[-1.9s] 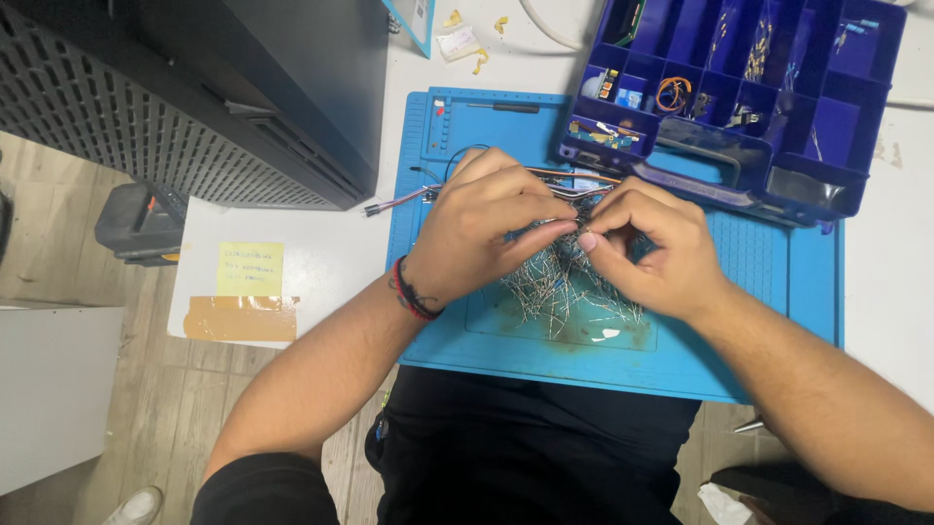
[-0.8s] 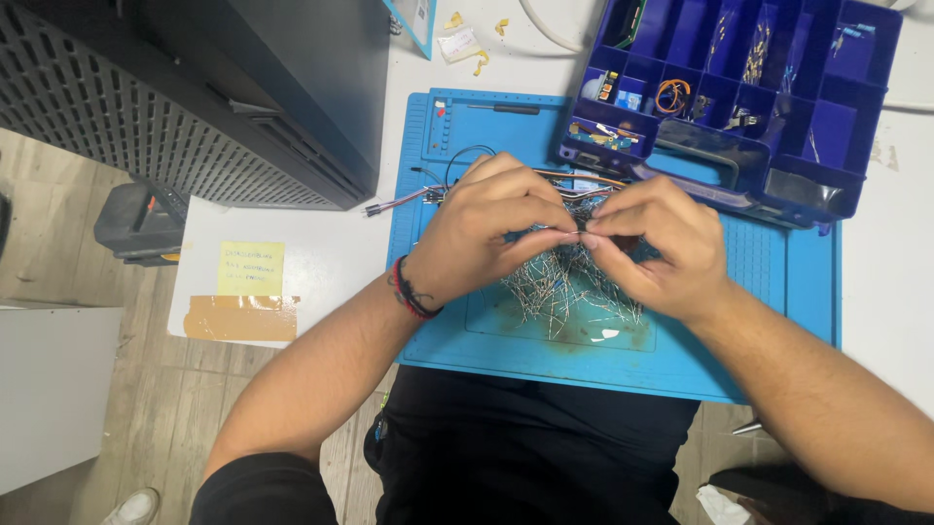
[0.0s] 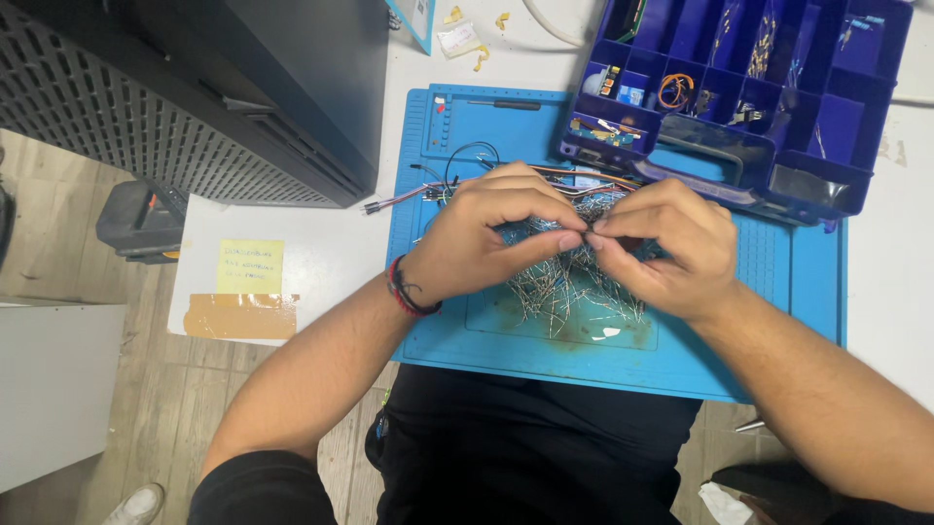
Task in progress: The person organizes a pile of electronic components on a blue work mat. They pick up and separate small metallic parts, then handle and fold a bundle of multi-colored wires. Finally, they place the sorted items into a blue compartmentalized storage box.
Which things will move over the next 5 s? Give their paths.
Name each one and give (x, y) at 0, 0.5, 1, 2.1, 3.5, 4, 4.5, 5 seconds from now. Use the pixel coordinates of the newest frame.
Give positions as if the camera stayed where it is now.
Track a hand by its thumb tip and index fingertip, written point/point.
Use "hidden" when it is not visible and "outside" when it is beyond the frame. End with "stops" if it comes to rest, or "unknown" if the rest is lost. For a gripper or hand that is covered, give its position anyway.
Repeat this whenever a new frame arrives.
small resistor with wire leads: (588, 232) (586, 229) (583, 238) (590, 229) (583, 254) (572, 238) (581, 237) (583, 239)
left hand: (580, 238)/(587, 230) (577, 239)/(587, 216) (580, 237)/(586, 232) (577, 231)/(586, 221) (579, 253)/(571, 253) (567, 231)/(561, 236) (572, 233)/(567, 237) (574, 238)/(574, 238)
right hand: (588, 230)/(594, 230) (585, 227)/(592, 229) (581, 233)/(587, 238) (591, 226)/(598, 221) (604, 239)/(600, 248) (614, 230)/(610, 224) (585, 231)/(585, 238) (584, 237)/(586, 238)

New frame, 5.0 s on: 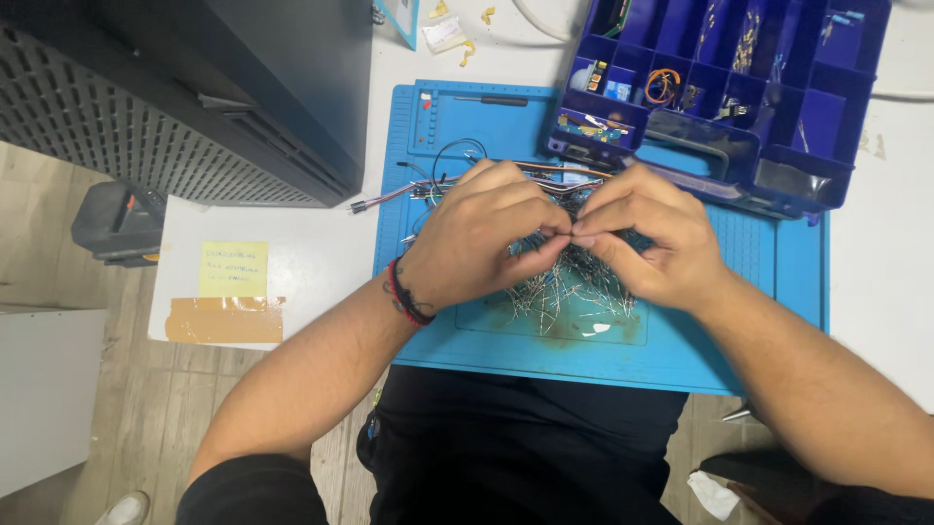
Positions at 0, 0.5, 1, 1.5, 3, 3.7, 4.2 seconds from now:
small resistor with wire leads: (572, 235) (629, 203) hidden hidden hidden hidden hidden
left hand: (563, 234)/(563, 234) (576, 242)/(577, 211) (576, 236)/(566, 216) (551, 206)/(557, 201) (565, 217)/(567, 210) (566, 216)/(578, 207) (561, 218)/(576, 210)
right hand: (574, 233)/(575, 234) (634, 194)/(636, 201) outside unknown

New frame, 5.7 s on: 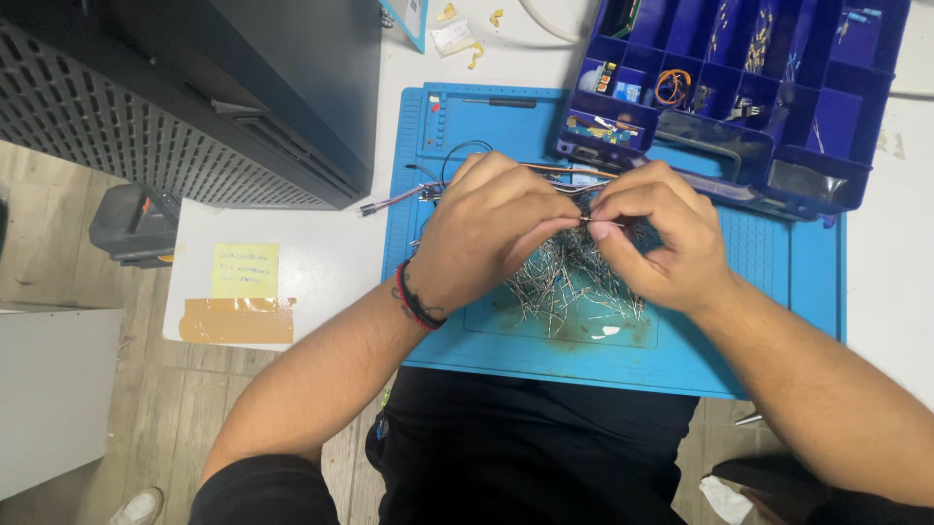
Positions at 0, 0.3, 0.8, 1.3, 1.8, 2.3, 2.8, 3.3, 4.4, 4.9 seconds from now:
left hand: (574, 223)/(574, 221) (572, 224)/(572, 217) (574, 217)/(577, 205) (574, 218)/(581, 214) (576, 221)/(579, 207) (579, 233)/(581, 215) (574, 228)/(574, 223) (579, 245)/(574, 221) (580, 236)/(578, 230) (581, 237)/(590, 225)

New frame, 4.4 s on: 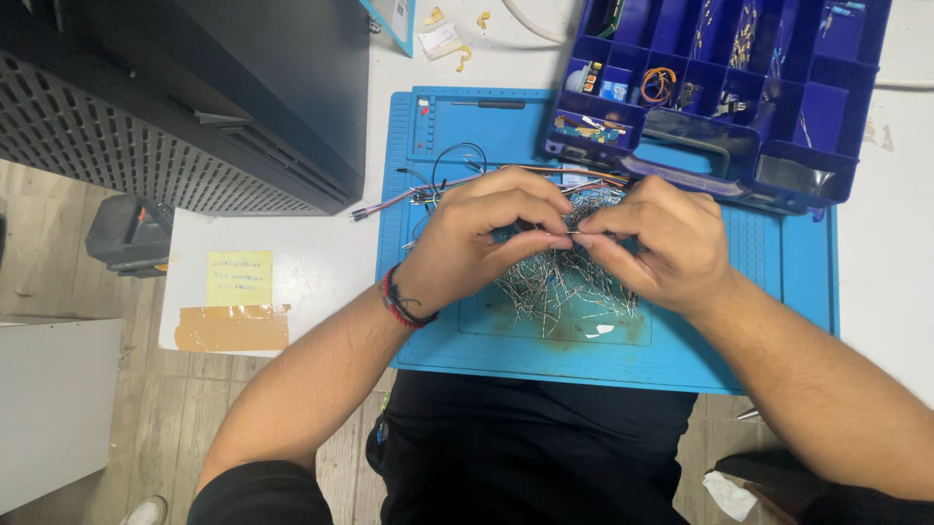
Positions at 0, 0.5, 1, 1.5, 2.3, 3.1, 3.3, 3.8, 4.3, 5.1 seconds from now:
left hand: (568, 236)/(566, 229) (569, 237)/(577, 224) (565, 232)/(573, 230) (564, 229)/(572, 225) (558, 217)/(566, 203) (562, 226)/(558, 208) (561, 223)/(556, 213) (561, 223)/(554, 215) (569, 311)/(593, 267) (584, 315)/(599, 263)
right hand: (579, 228)/(581, 224) (578, 230)/(581, 226) (575, 221)/(577, 220) (585, 217)/(582, 217) (585, 216)/(586, 215) (835, 34)/(804, 9) unknown

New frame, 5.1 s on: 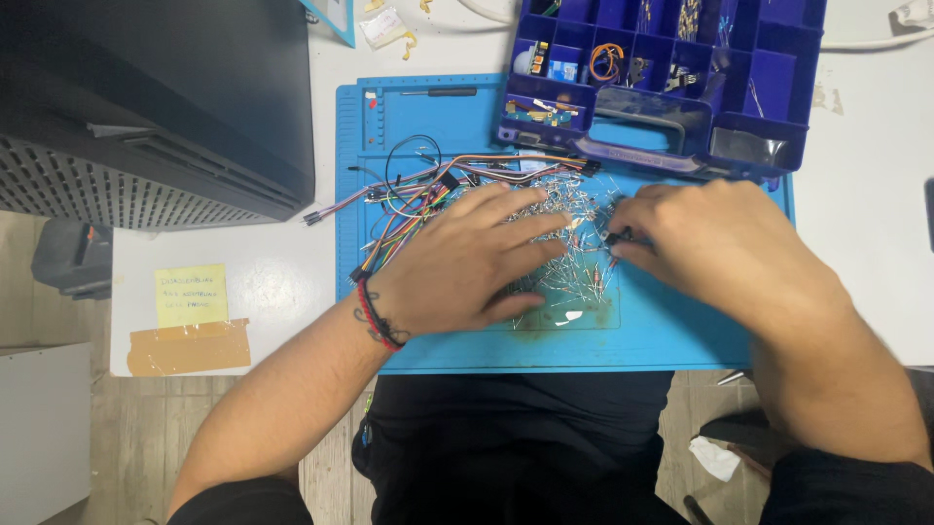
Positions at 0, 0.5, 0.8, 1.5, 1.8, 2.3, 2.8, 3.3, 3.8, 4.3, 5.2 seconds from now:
black component with metal tab: (614, 239) (635, 189) (648, 157) (680, 75) stops
small white connector: (574, 225) (574, 225) (574, 225) (574, 225) (572, 226) (569, 228) hidden hidden hidden hidden (629, 81)
left hand: (547, 306)/(560, 252) (554, 319)/(561, 260) (552, 318)/(560, 261) (548, 307)/(552, 259) (545, 301)/(547, 257) (546, 301)/(545, 258) (546, 302)/(544, 260) stops
right hand: (621, 251)/(625, 230) (625, 243)/(617, 225) (660, 143)/(645, 131) (591, 230)/(587, 220) (579, 226)/(587, 218) (580, 225)/(585, 219) (607, 235)/(612, 217) (598, 232)/(592, 217) (597, 229)/(602, 219) (659, 116)/(662, 110) (655, 111)/(654, 92)

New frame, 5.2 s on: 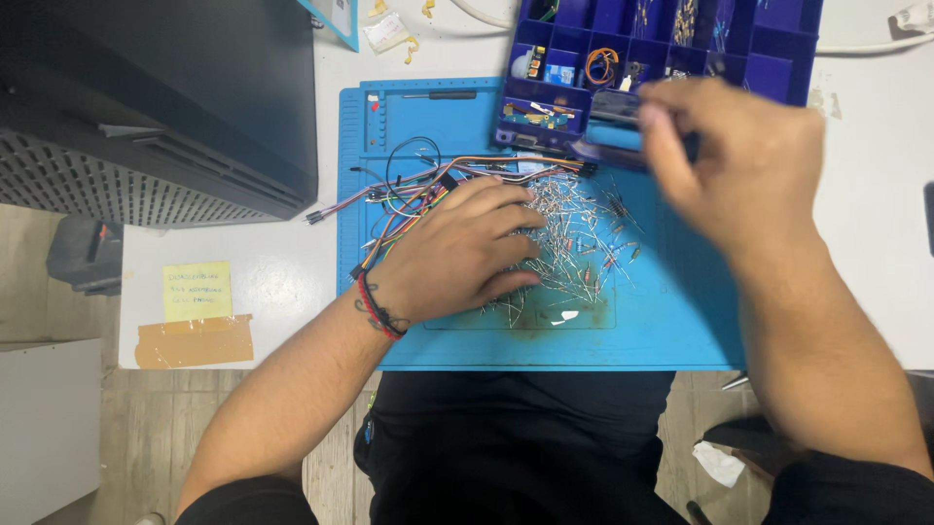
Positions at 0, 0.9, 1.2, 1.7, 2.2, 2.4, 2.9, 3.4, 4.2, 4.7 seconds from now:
black pin header strip: (616, 206) (616, 206) (616, 206) (616, 206) (616, 206) (616, 206) (616, 206) (605, 178) hidden hidden
small brown resistor: hidden hidden hidden hidden (600, 211) (600, 211) (600, 211) (600, 211) (606, 211) (531, 231)
left hand: (543, 285)/(531, 256) (542, 259)/(530, 240) (539, 261)/(529, 242) (540, 267)/(530, 247) (541, 269)/(522, 255) (541, 270)/(521, 254) (540, 267)/(528, 251) (542, 274)/(541, 244) (543, 277)/(530, 256) (537, 240)/(537, 231)
right hand: (646, 110)/(645, 91) (599, 224)/(596, 205) (598, 215)/(597, 206) (598, 232)/(604, 223) (652, 95)/(659, 96) (679, 51)/(677, 32) (678, 78)/(692, 97) (650, 205)/(634, 185) (623, 214)/(655, 201) (545, 247)/(553, 230)

